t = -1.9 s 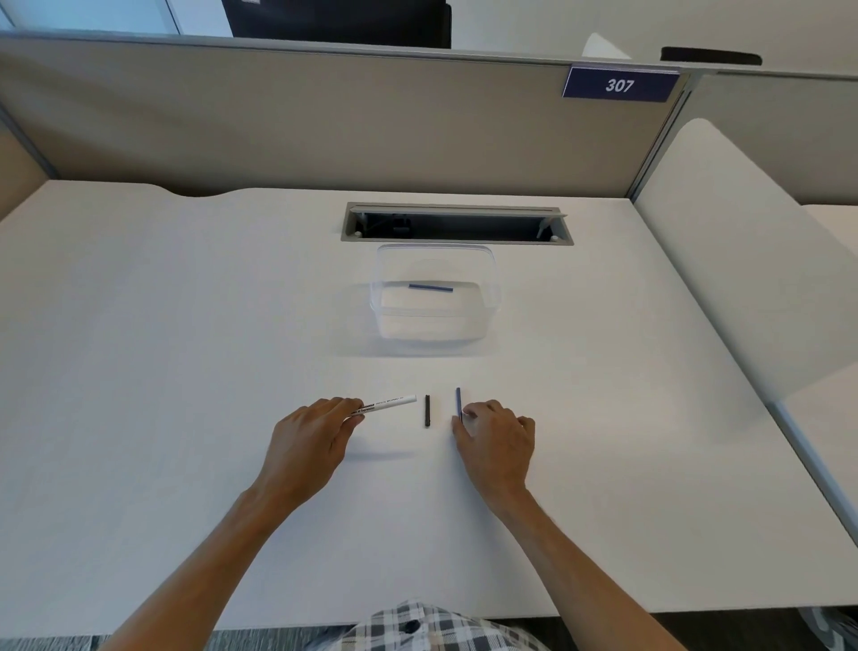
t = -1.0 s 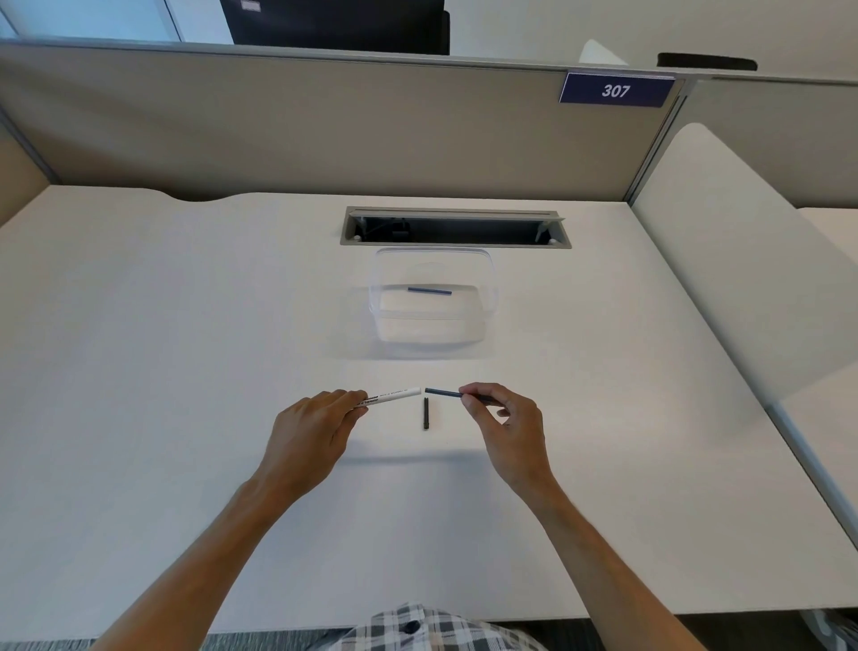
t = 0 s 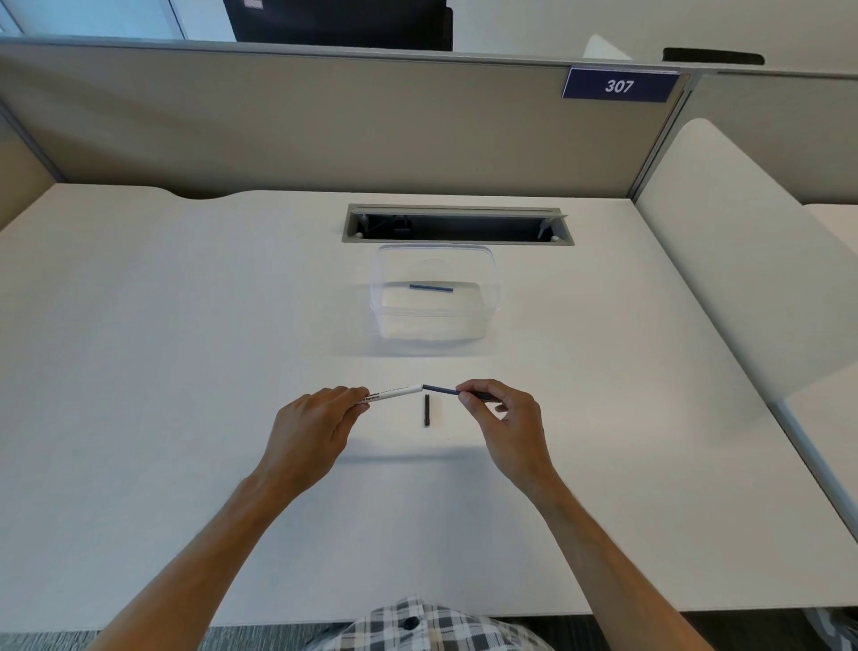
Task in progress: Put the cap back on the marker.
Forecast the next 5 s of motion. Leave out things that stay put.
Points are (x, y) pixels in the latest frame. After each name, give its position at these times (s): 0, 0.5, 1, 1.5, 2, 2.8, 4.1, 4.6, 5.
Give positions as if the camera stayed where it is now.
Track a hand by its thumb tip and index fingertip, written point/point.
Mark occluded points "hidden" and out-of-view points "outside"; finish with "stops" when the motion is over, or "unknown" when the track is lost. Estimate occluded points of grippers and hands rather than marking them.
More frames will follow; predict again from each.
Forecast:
black marker end plug: (426, 409) (426, 409) (426, 409) (426, 409) (426, 409) (426, 409) (441, 369) (433, 372) (436, 375)
right hand: (466, 395)/(457, 395) (465, 396)/(457, 395) (470, 390)/(461, 388) (460, 392)/(452, 391) (462, 381)/(466, 368) (446, 386)/(439, 385) (457, 375)/(453, 373) (450, 377)/(445, 376) (451, 377)/(446, 376)

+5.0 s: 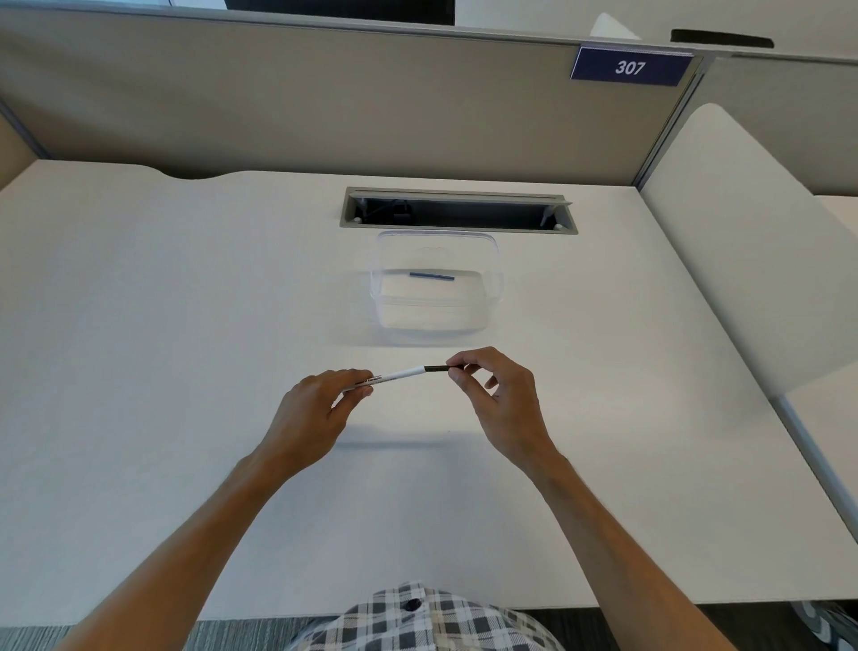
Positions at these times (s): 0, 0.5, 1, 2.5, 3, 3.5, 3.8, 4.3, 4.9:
white marker with black cap: (383, 378) (387, 380) (390, 378) (398, 387) (398, 386) stops
left hand: (364, 387)/(370, 381) (370, 387)/(376, 381) (374, 382)/(377, 383) (382, 390)/(378, 398) (380, 391)/(375, 398) (384, 387)/(382, 393) stops
right hand: (455, 370)/(450, 368) (445, 377)/(448, 372) (446, 376)/(441, 370) (452, 365)/(445, 390) (451, 375)/(446, 382) (455, 358)/(449, 387) (459, 373)/(455, 378) (460, 372)/(447, 389) (456, 360)/(451, 393)

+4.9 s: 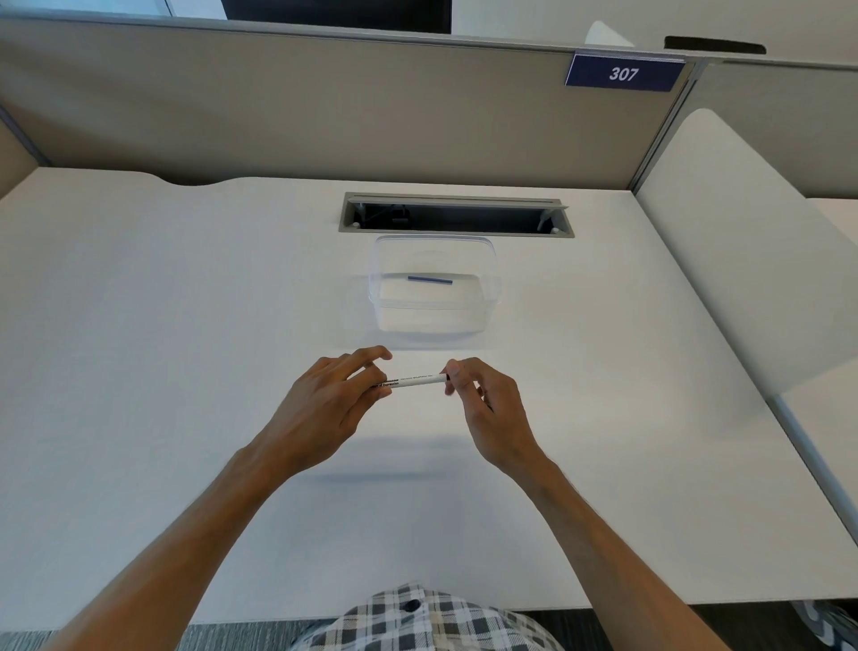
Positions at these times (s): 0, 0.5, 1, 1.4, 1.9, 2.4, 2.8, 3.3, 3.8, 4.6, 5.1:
right hand: (454, 362)/(449, 395) (455, 376)/(451, 390) (451, 378)/(447, 390) (450, 380)/(457, 400) (447, 374)/(463, 406) (444, 383)/(442, 391) (444, 373)/(445, 391) (445, 370)/(440, 394) (444, 371)/(444, 390) (446, 370)/(443, 384) (448, 370)/(446, 378)

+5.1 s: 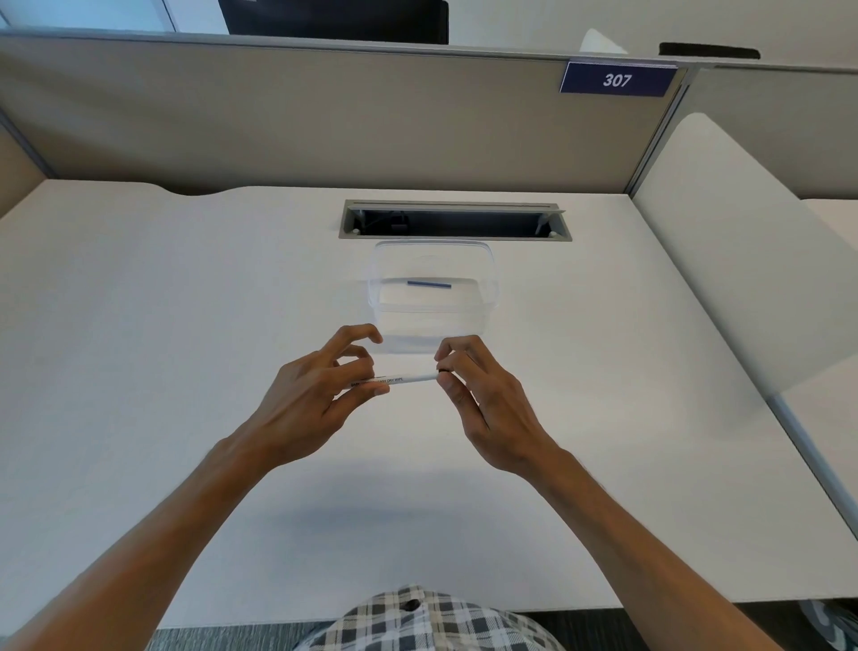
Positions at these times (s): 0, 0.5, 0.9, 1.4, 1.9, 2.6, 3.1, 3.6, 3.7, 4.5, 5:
white marker with black cap: (395, 380) (395, 379) (404, 365) (431, 371) (453, 378) hidden hidden (457, 345) (459, 344) (448, 363) (445, 399)
black marker end plug: hidden hidden (443, 335) (460, 312) (456, 326) hidden hidden (457, 336) (459, 335) (478, 368) hidden
left hand: (382, 382)/(372, 396) (382, 380)/(369, 394) (393, 372)/(389, 391) (395, 403)/(385, 376) (368, 413)/(349, 380) stops
right hand: (446, 371)/(444, 379) (440, 364)/(442, 389) (432, 340)/(424, 339) (457, 320)/(438, 320) (457, 317)/(456, 351) (449, 329)/(450, 365) (447, 329)/(450, 363) (451, 349)/(449, 367) (453, 346)/(444, 364) (454, 362)/(454, 364) (458, 414)/(460, 416)

